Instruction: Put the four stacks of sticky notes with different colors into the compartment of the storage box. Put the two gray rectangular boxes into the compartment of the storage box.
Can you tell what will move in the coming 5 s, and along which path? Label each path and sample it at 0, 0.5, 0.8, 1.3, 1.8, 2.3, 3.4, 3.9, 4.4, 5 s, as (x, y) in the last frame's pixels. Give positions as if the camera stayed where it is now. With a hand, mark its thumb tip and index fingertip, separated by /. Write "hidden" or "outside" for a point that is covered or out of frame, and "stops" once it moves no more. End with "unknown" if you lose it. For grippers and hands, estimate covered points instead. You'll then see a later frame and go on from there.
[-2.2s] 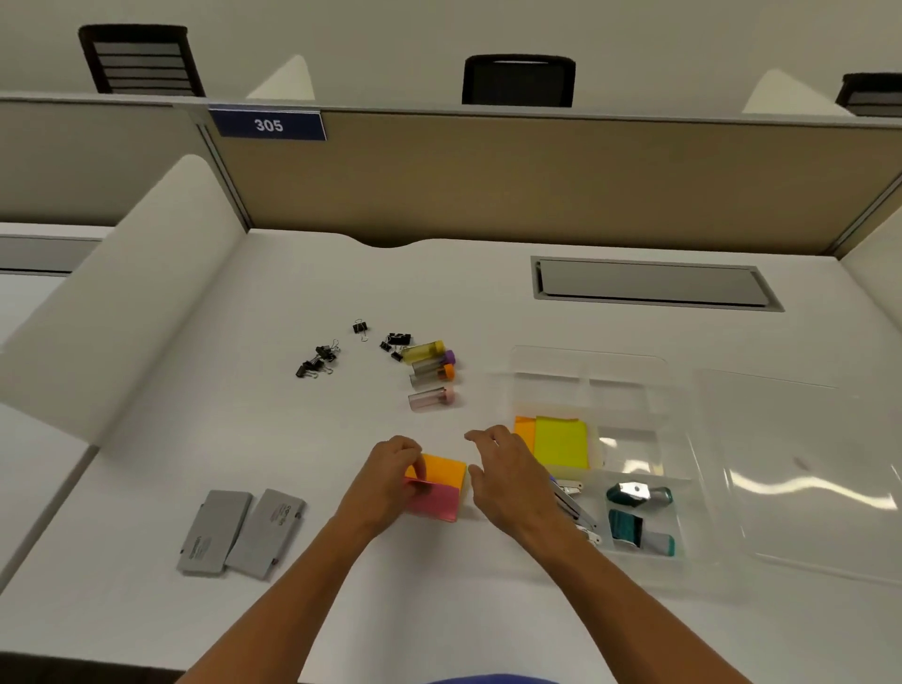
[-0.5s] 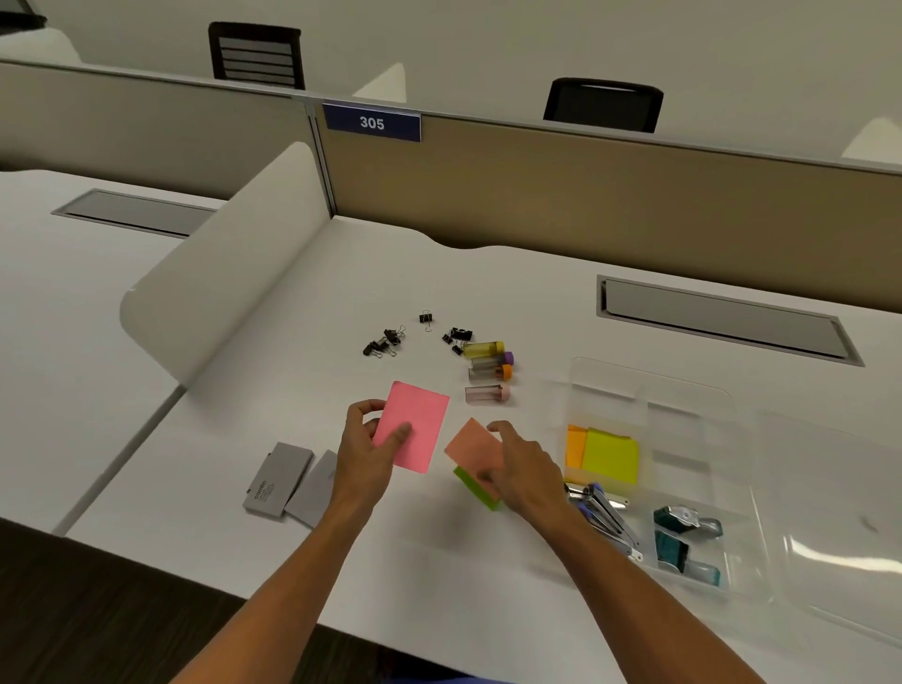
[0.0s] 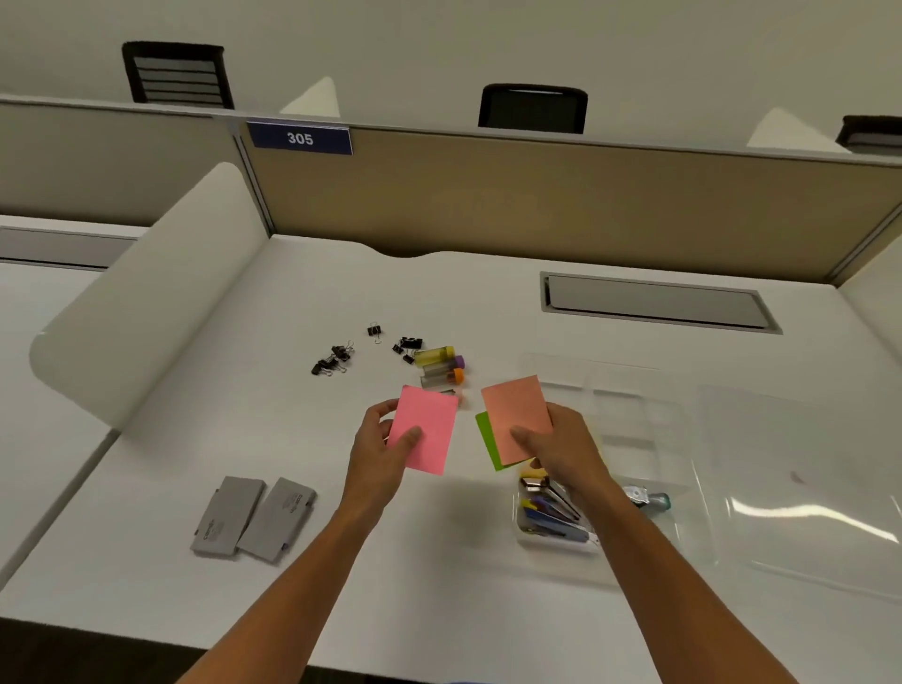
pink and orange sticky notes: (424, 430) (484, 421) (484, 423) (500, 431) (542, 429) (561, 440) (552, 448) stops
peach and green sticky notes: (514, 419) (610, 417) (602, 431) (610, 433) (610, 433) (610, 433) hidden hidden hidden hidden
gray rectangular box: (278, 519) (278, 519) (278, 519) (278, 519) (278, 519) (278, 519) (278, 519) (278, 519) (281, 516) (317, 477)
gray rectangular box: (228, 515) (228, 515) (228, 515) (228, 515) (228, 515) (228, 515) (228, 515) (228, 515) (245, 502) (270, 486)
left hand: (416, 426)/(399, 402) (476, 414)/(466, 389) (473, 414)/(468, 387) (492, 421)/(497, 393) (536, 415)/(531, 388) (475, 424)/(476, 400) (316, 478)/(309, 463) (235, 498)/(217, 472) (256, 511)/(230, 475) (275, 472)/(259, 457)
right hand: (516, 429)/(519, 415) (601, 426)/(583, 397) (586, 430)/(559, 414) (573, 436)/(556, 416) (575, 417)/(571, 411) (593, 435)/(590, 428) (372, 468)/(385, 400) (253, 541)/(284, 452) (269, 549)/(282, 467) (296, 504)/(330, 425)

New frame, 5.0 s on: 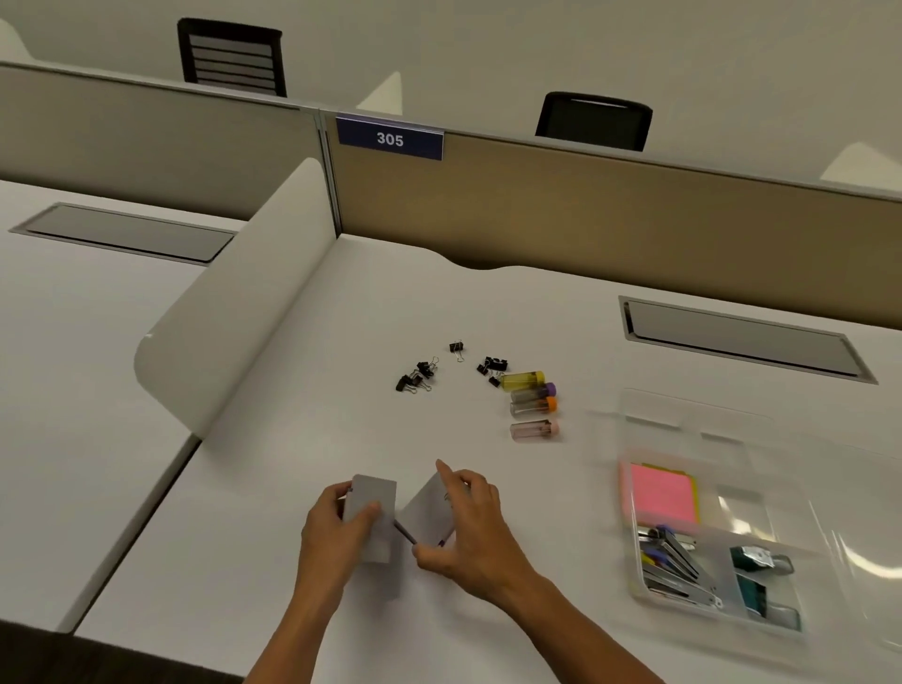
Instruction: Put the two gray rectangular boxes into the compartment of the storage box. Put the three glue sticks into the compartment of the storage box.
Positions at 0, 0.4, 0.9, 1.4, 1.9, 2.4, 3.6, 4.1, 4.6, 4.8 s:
gray rectangular box: (427, 513) (525, 509) (764, 499) (775, 502) (740, 505) hidden (794, 524) hidden hidden hidden
gray rectangular box: (371, 516) (441, 510) (595, 540) (646, 536) (654, 537) (739, 515) (755, 512) stops
left hand: (377, 501)/(356, 482) (434, 490)/(423, 481) (595, 514)/(584, 504) (655, 509)/(643, 500) (662, 512)/(660, 503) (759, 513)/(755, 480) (591, 480)/(593, 468) (525, 449)/(525, 435) (512, 425)/(551, 397) (519, 429)/(535, 402)
right hand: (412, 544)/(440, 457) (503, 544)/(532, 461) (718, 513)/(820, 461) (738, 500)/(841, 472) (730, 496)/(778, 472) (784, 488)/(771, 482) (698, 470)/(699, 441) (557, 479)/(557, 432) (531, 477)/(531, 422) (539, 474)/(529, 450)

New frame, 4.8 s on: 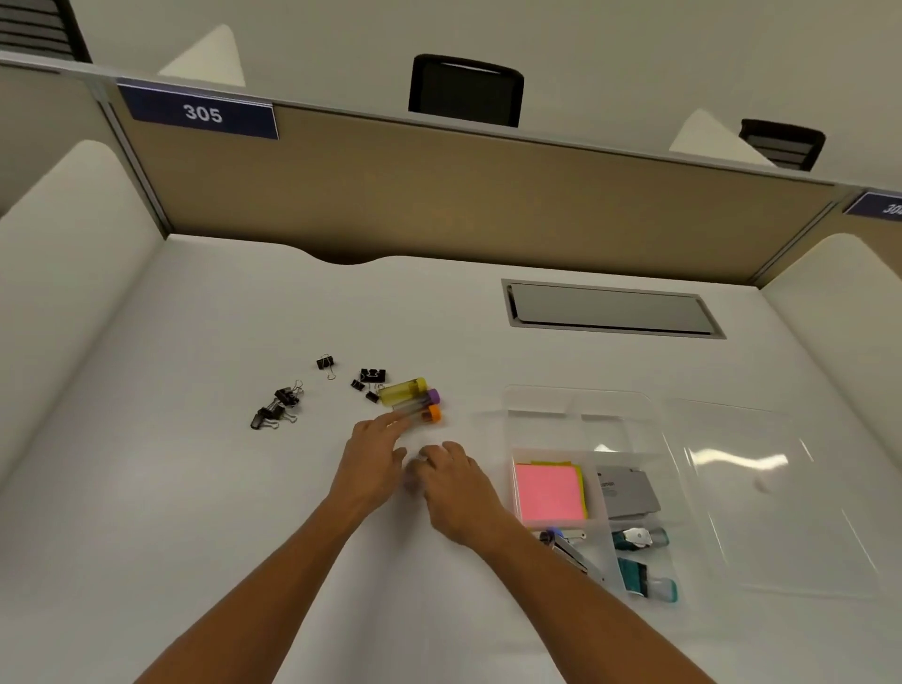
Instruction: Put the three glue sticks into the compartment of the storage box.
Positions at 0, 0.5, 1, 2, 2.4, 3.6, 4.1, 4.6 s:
glue stick with pink cap: (414, 465) (432, 493) (537, 423) (556, 409) (533, 423) (536, 433) stops
glue stick with orange cap: (420, 416) (422, 429) (491, 408) (549, 446) stops
glue stick with purple cap: (417, 403) (417, 403) (417, 403) (417, 403) (417, 403) (417, 403) (420, 422) (422, 442)
left hand: (402, 448)/(416, 415) (413, 448)/(406, 439) (489, 425)/(483, 378) (514, 429)/(524, 432) (502, 407)/(524, 401) (395, 420)/(388, 391) (393, 412)/(402, 398) (418, 413)/(403, 415)
right hand: (428, 494)/(415, 469) (437, 500)/(434, 478) (537, 423)/(542, 407) (577, 421)/(576, 426) (571, 433)/(558, 428) (443, 445)/(428, 408) (438, 429)/(428, 400) (435, 444)/(434, 424)

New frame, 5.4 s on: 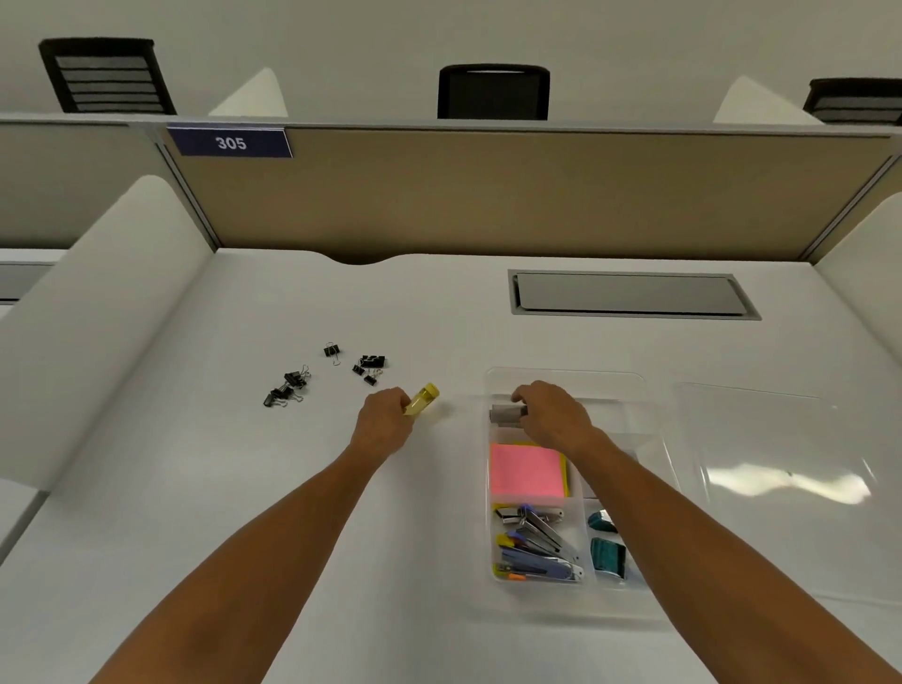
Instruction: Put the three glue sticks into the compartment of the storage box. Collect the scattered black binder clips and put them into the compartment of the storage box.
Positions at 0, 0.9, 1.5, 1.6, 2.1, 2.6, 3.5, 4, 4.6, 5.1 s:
yellow glue stick: (421, 399) (527, 398) (517, 400) stops
bunch of black binder clips: (287, 389) (287, 389) (287, 389) (287, 389) (287, 389) (299, 381) (287, 390) (284, 401) (261, 397) (257, 407)
few black binder clips: (333, 351) (333, 351) (333, 351) (333, 351) (333, 351) (333, 351) (306, 387) (309, 402) (325, 398) (332, 405)
left hand: (404, 414)/(407, 409) (503, 398)/(513, 376) (379, 429)/(383, 407) (347, 435)/(350, 412) (291, 418)/(276, 388) (305, 391)/(299, 374) (288, 393)/(279, 385) (288, 405)/(279, 407) (251, 408)/(256, 398) (255, 427)/(259, 405)
right hand: (533, 416)/(515, 397) (549, 403)/(549, 386) (452, 414)/(450, 385) (423, 421)/(422, 390) (339, 421)/(342, 386) (323, 376)/(321, 341) (297, 394)/(292, 377) (305, 402)/(320, 394) (325, 398)/(335, 404) (327, 394)/(327, 408)

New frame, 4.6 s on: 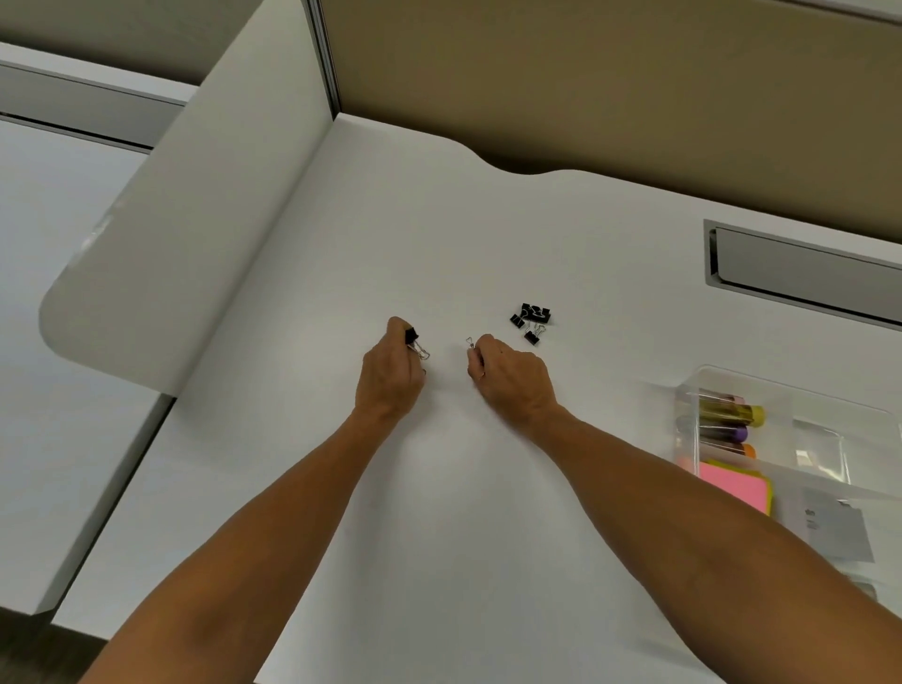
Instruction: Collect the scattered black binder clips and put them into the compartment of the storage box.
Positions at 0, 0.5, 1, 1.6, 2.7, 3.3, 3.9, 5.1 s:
bunch of black binder clips: (413, 340) (408, 351) (449, 389) (487, 407) (809, 450) stops
few black binder clips: (474, 348) (488, 362) (477, 401) (570, 429) (853, 477) (813, 445) stops
left hand: (400, 350)/(410, 341) (403, 374)/(416, 352) (456, 364)/(468, 379) (483, 376)/(497, 396) (849, 404)/(872, 439) (848, 385)/(828, 414) (822, 379)/(837, 397) (452, 354)/(432, 333)
right hand: (481, 352)/(493, 363) (493, 353)/(491, 371) (467, 363)/(461, 393) (555, 411)/(552, 407) outside/(898, 459) outside/(887, 445) outside/(893, 427) (536, 310)/(553, 290)

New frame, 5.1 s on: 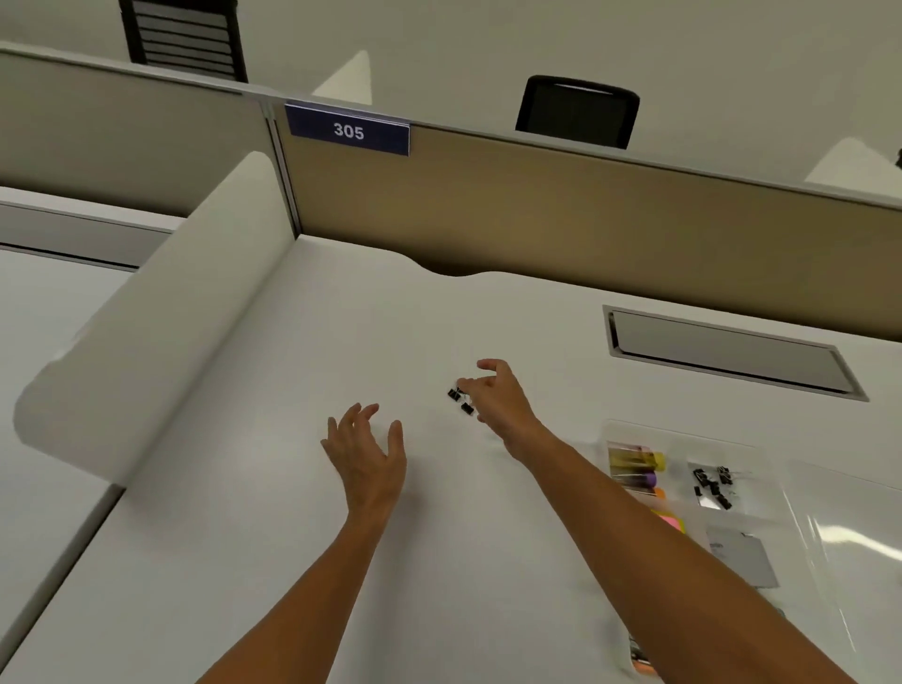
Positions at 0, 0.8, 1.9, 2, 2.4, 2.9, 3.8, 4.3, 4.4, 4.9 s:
bunch of small black binder clips: (462, 399) (451, 399) (523, 444) (530, 457) (588, 527) (706, 566) (801, 514) stops
single black binder clip: hidden (386, 442) hidden hidden (458, 467) (568, 498) (727, 494) hidden hidden hidden
left hand: (393, 425)/(376, 408) (373, 462)/(385, 440) (450, 422)/(446, 422) (447, 430)/(444, 428) (455, 465)/(461, 466) (584, 477)/(585, 470) (743, 432)/(714, 445) (745, 430)/(703, 441) (748, 437)/(716, 447) (859, 536)/(861, 536)
right hand: (460, 381)/(476, 365) (447, 405)/(447, 395) (521, 424)/(508, 421) (521, 433)/(504, 427) (571, 491)/(556, 479) (665, 513)/(661, 512) (810, 481)/(749, 479) (822, 490)/(767, 486) (840, 504)/(786, 496) outside

